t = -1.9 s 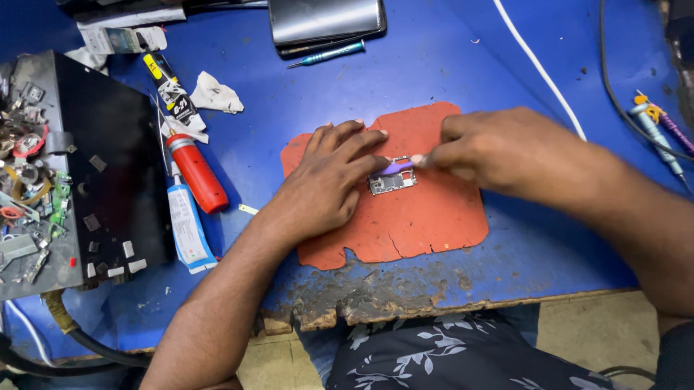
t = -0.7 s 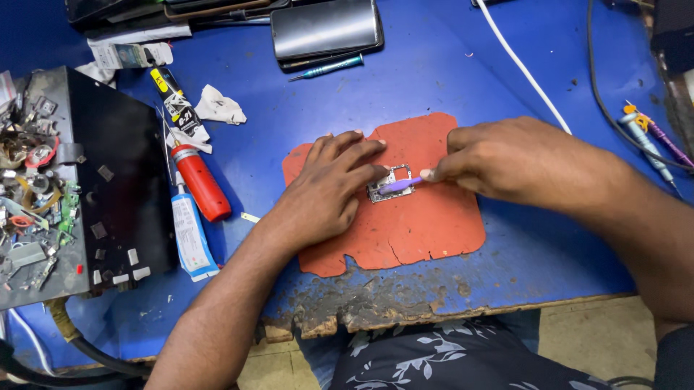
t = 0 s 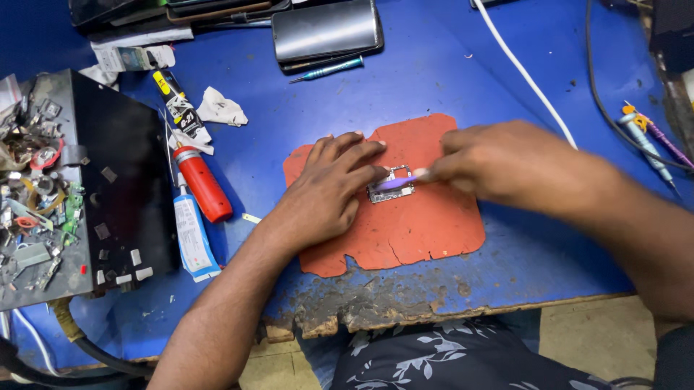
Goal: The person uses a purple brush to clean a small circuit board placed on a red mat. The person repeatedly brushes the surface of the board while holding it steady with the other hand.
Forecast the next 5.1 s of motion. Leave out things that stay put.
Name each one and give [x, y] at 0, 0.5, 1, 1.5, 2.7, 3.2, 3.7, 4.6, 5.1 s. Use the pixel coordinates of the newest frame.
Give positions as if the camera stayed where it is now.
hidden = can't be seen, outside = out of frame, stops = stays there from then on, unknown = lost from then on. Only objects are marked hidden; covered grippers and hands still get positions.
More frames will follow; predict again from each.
purple brush: [401, 182] [392, 188] [388, 186] [400, 185] [390, 185] [396, 183] [396, 187] [384, 184] [405, 174]

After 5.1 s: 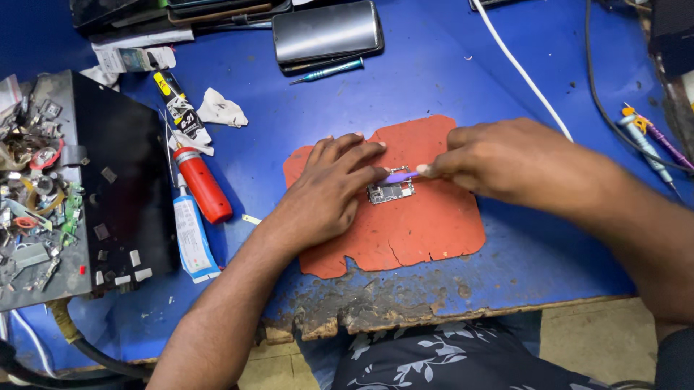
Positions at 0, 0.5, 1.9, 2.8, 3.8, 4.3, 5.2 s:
purple brush: [404, 177] [387, 186] [405, 176] [404, 181] [404, 177] [385, 185] [383, 187]

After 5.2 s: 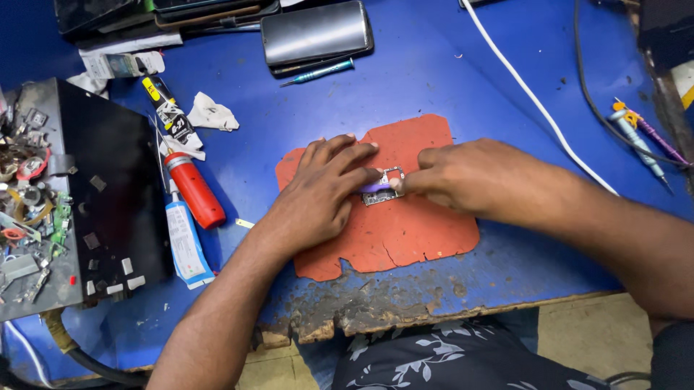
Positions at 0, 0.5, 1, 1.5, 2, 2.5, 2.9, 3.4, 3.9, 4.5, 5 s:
purple brush: [377, 187] [396, 179] [377, 186] [394, 176] [382, 187] [388, 178] [378, 184] [401, 176] [377, 185] [380, 183] [398, 178]

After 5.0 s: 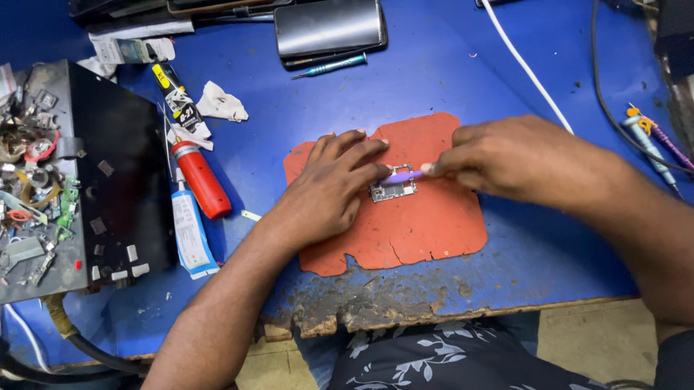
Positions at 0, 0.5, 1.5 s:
purple brush: [407, 177] [386, 183] [385, 182]

